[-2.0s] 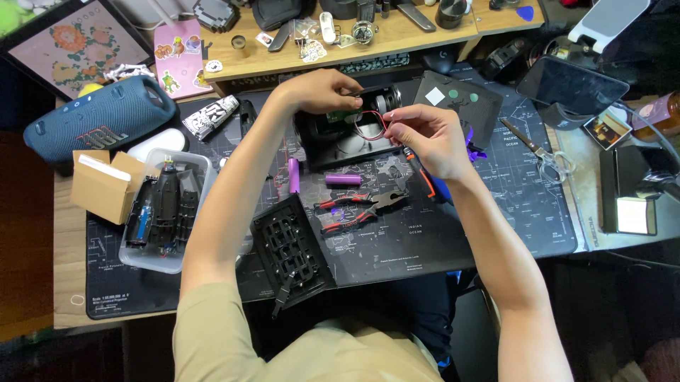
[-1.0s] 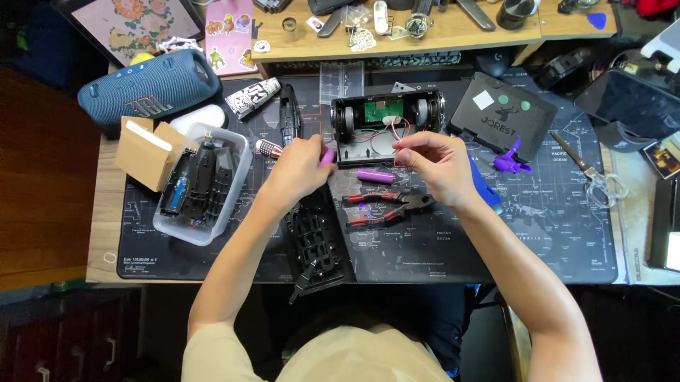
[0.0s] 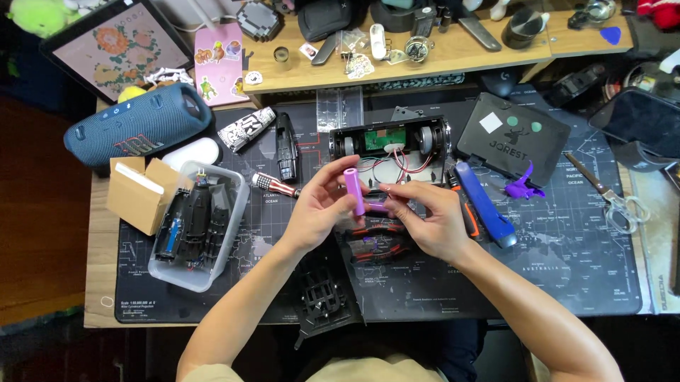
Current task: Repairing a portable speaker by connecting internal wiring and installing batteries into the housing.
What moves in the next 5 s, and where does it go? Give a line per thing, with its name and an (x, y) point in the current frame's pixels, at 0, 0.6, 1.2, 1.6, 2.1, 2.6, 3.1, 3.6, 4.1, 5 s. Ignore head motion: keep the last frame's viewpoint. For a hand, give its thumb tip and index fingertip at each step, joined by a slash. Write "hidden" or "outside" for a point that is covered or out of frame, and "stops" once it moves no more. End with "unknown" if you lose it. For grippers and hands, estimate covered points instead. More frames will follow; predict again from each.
pink cylindrical battery: (355, 192) (360, 191) (358, 184) (354, 184) (360, 191) (354, 195) (363, 198) (348, 182) (366, 193) (378, 198)
left hand: (358, 200)/(357, 159) (366, 205)/(360, 163) (368, 212)/(350, 154) (369, 210)/(348, 154) (373, 214)/(355, 161) (358, 204)/(342, 172) (365, 205)/(356, 171) (349, 189)/(341, 156) (365, 198)/(362, 162) (376, 205)/(373, 170)
right hand: (382, 200)/(382, 189) (404, 188)/(394, 173) (397, 200)/(391, 171) (390, 201)/(387, 174) (376, 212)/(375, 183) (381, 201)/(373, 187) (383, 201)/(384, 195) (397, 189)/(394, 181) (386, 193)/(381, 176) (385, 191)/(381, 172)

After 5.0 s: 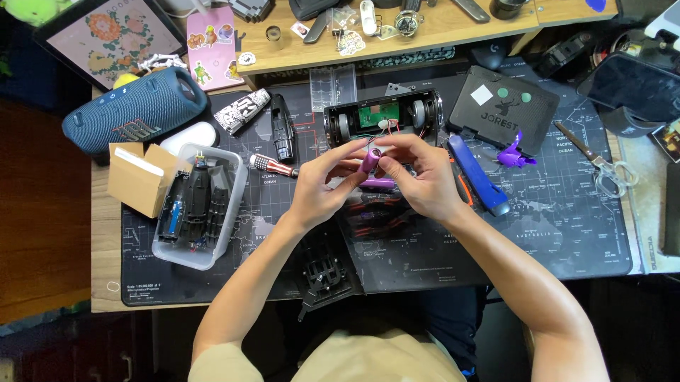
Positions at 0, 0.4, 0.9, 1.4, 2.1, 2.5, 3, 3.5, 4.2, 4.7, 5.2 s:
black speaker housing with circuit board and wires: (382, 123) (382, 123) (382, 123) (382, 123) (382, 123) (382, 123) (384, 127) (384, 125) (407, 144) (404, 148) (399, 146)
pink cylindrical battery: (371, 160) (369, 168) (371, 174) (370, 177) (367, 176) (368, 184) (343, 163) (329, 157) (336, 220) (326, 201) (328, 210)
left hand: (370, 175)/(366, 139) (371, 179)/(372, 148) (375, 198)/(371, 142) (376, 206)/(367, 148) (375, 205)/(362, 150) (375, 206)/(363, 157) (357, 186)/(338, 143) (341, 181)/(330, 138) (350, 249)/(334, 189) (331, 232)/(329, 171) (336, 236)/(332, 178)
right hand: (379, 158)/(374, 140) (379, 161)/(375, 153) (385, 198)/(374, 149) (381, 201)/(367, 150) (375, 199)/(365, 148) (377, 209)/(366, 155) (443, 110)/(455, 76) (428, 106)/(428, 79) (445, 165)/(452, 140) (440, 165)/(449, 139) (431, 159)/(436, 137)

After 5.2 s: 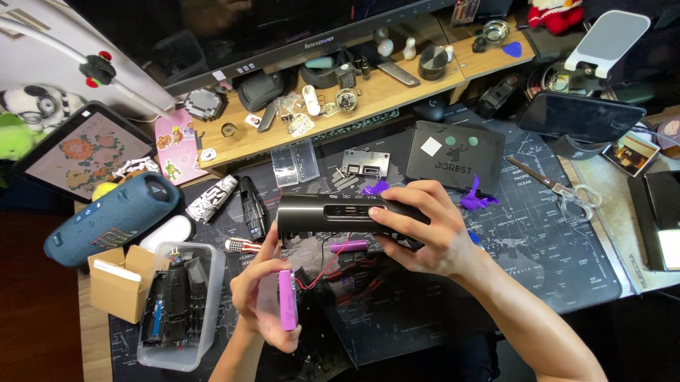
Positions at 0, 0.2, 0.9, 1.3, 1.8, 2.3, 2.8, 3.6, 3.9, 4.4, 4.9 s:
black speaker housing with circuit board and wires: (353, 216) (356, 220) (371, 258) (363, 233) (341, 228) (334, 251) (337, 255) (338, 275) (352, 303) (392, 277) (389, 265)
pink cylindrical battery: (287, 300) (295, 309) (315, 350) (308, 326) (288, 286) (295, 277) (305, 286) (320, 358) (332, 373) (338, 369) (343, 367)
left hand: (296, 329)/(289, 265) (303, 341)/(296, 275) (317, 359)/(307, 318) (321, 365)/(305, 294) (303, 315)/(288, 259) (311, 307)/(294, 255) (323, 316)/(302, 263) (327, 374)/(315, 333) outside/(323, 365) (342, 379)/(328, 353) (326, 347)/(330, 344)
right hand: (378, 232)/(375, 213) (381, 231)/(378, 214) (407, 266)/(406, 266) (406, 242)/(390, 224) (367, 229)/(359, 201) (358, 255)/(343, 215) (366, 255)/(354, 224) (367, 266)/(357, 240) (396, 299)/(393, 260) (460, 295)/(455, 295) (457, 277)/(456, 277)

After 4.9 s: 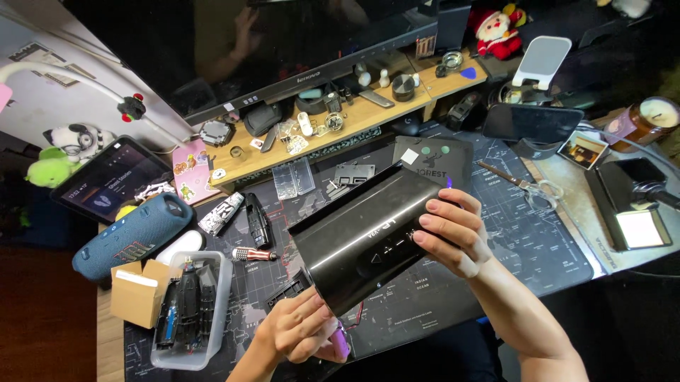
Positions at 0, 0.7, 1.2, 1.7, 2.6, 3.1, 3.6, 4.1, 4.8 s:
black speaker housing with circuit board and wires: (370, 236) (372, 237) (363, 226) (343, 225) (334, 217) (336, 218) (339, 224) (333, 234) (330, 234)
pink cylindrical battery: (340, 344) (344, 341) (328, 331) (305, 320) (282, 288) (284, 283) (287, 278) (281, 264) (275, 256)
left hand: (324, 326)/(328, 323) (349, 357)/(336, 322) (343, 362)/(321, 303) (316, 353)/(302, 292) (303, 321)/(285, 263) (305, 317)/(286, 259) (305, 309)/(289, 255) (301, 294)/(285, 242) (290, 280)/(276, 240)
right hand: (422, 236)/(420, 234) (424, 241)/(426, 238) (400, 233)/(411, 216) (382, 224)/(380, 201) (367, 213)/(358, 205) (365, 214)/(358, 205) (362, 215)/(357, 204) (372, 213)/(356, 187) (385, 205)/(364, 174)

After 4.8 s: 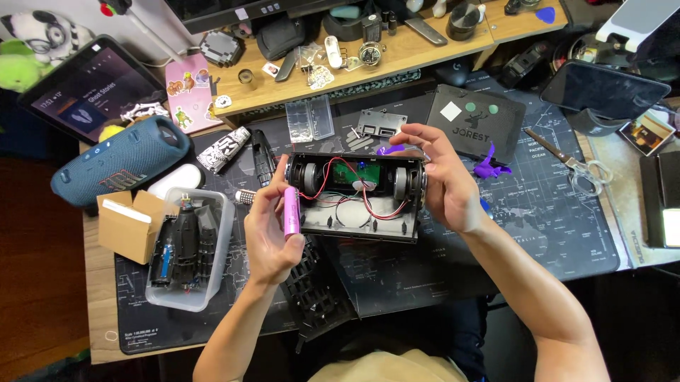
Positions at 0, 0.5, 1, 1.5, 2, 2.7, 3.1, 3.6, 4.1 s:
black speaker housing with circuit board and wires: (357, 195) (354, 193) (354, 193) (353, 193) (348, 189) (348, 184) (343, 190) stops
pink cylindrical battery: (291, 211) (290, 210) (290, 210) (291, 209) (292, 192) (304, 184) (321, 201) (277, 199) (279, 228)
left hand: (308, 241)/(292, 192) (306, 239)/(294, 192) (307, 239)/(294, 192) (307, 238)/(295, 190) (307, 214)/(296, 180) (322, 201)/(297, 166) (338, 217)/(315, 176) (296, 220)/(276, 174) (279, 253)/(277, 209)
right hand: (430, 171)/(406, 128) (428, 166)/(404, 128) (428, 166)/(403, 130) (426, 165)/(403, 129) (409, 162)/(389, 133) (402, 153)/(385, 139) (327, 187)/(321, 178) (338, 179)/(341, 184) (349, 169)/(348, 178)

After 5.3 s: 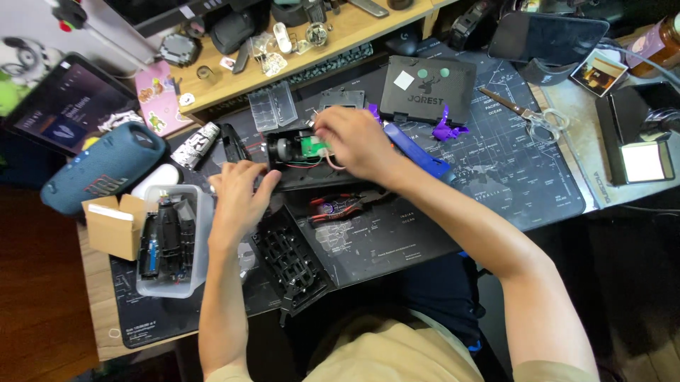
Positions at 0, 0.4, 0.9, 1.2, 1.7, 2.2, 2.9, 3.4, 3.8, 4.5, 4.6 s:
black speaker housing with circuit board and wires: (317, 157) (330, 126) (318, 130) (309, 148) (304, 146) (313, 148) (301, 149) stops
darker purple cylindrical battery: hidden (321, 185) (321, 185) (321, 185) (315, 185) (309, 186) (289, 169) (286, 170) (293, 169) (292, 176) (293, 177)
left hand: (280, 174)/(271, 175) (291, 164)/(276, 128) (267, 164)/(267, 131) (275, 180)/(266, 149) (324, 192)/(319, 189) (311, 194)/(310, 179) (282, 175)/(288, 160) (294, 178)/(280, 151) (298, 183)/(282, 150) (295, 184)/(288, 164) (294, 184)/(287, 164)
right hand: (315, 131)/(318, 133) (366, 63)/(360, 72) (379, 68)/(371, 77) (320, 114)/(321, 123) (321, 108)/(322, 116) (321, 109)/(319, 115) (298, 154)/(298, 160) (295, 166)/(296, 172) stops

